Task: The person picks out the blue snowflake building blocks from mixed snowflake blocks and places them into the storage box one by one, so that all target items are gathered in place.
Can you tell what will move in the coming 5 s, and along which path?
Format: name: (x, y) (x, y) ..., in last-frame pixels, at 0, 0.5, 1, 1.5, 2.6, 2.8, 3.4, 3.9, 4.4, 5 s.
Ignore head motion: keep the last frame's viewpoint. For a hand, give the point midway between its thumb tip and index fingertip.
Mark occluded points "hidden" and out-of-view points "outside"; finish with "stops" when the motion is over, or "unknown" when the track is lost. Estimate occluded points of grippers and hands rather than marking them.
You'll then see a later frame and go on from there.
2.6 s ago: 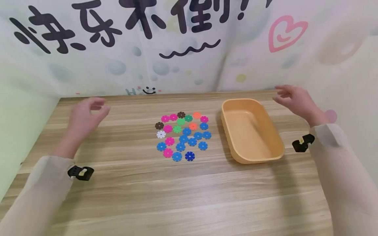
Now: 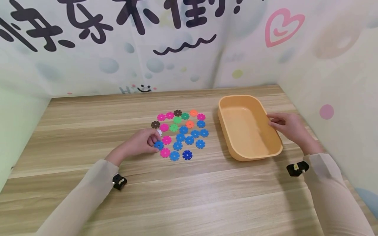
blue snowflake block: (159, 146) (161, 147) (162, 146) (176, 135) (232, 126) (236, 131) (241, 140) (240, 145) stops
left hand: (160, 146) (159, 144) (161, 141) (175, 131) (232, 121) (237, 125) (240, 135) (240, 141) (238, 141) (241, 139)

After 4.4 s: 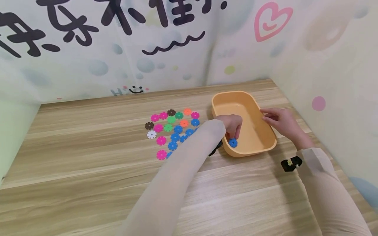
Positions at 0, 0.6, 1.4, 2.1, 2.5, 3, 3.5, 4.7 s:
left hand: (232, 138) (235, 136) (216, 128) (196, 142) (195, 144) (195, 143) (195, 143) (198, 137)

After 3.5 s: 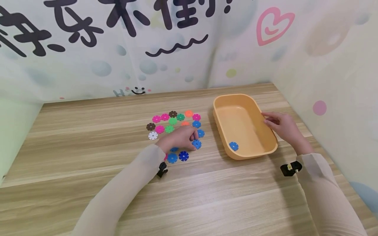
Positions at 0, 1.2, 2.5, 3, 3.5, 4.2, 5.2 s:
blue snowflake block: (197, 144) (200, 141) (232, 130) (233, 130) (230, 134) (230, 137) (230, 138)
left hand: (196, 144) (200, 138) (232, 126) (234, 126) (231, 129) (232, 132) (233, 122)

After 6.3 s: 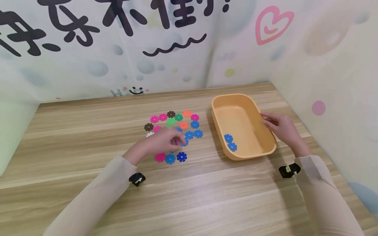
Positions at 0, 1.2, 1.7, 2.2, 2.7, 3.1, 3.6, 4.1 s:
blue snowflake block: (170, 159) (171, 159) (172, 159) (173, 161) (180, 155) (194, 141) (216, 132) (225, 129)
left hand: (182, 147) (170, 160) (171, 160) (173, 161) (180, 152) (194, 138) (216, 129) (226, 124)

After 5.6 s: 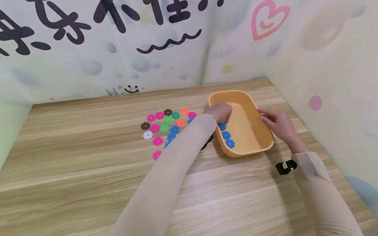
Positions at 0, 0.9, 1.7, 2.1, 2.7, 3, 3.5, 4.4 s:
left hand: (223, 121) (225, 120) (205, 119) (181, 133) (168, 147) stops

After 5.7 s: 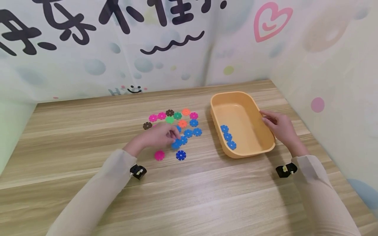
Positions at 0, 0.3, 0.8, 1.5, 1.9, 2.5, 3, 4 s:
blue snowflake block: (177, 144) (183, 137) (208, 119) (226, 117) (224, 118) (222, 120) stops
left hand: (177, 140) (183, 132) (209, 115) (226, 112) (225, 114) (224, 116) (224, 116) (228, 110)

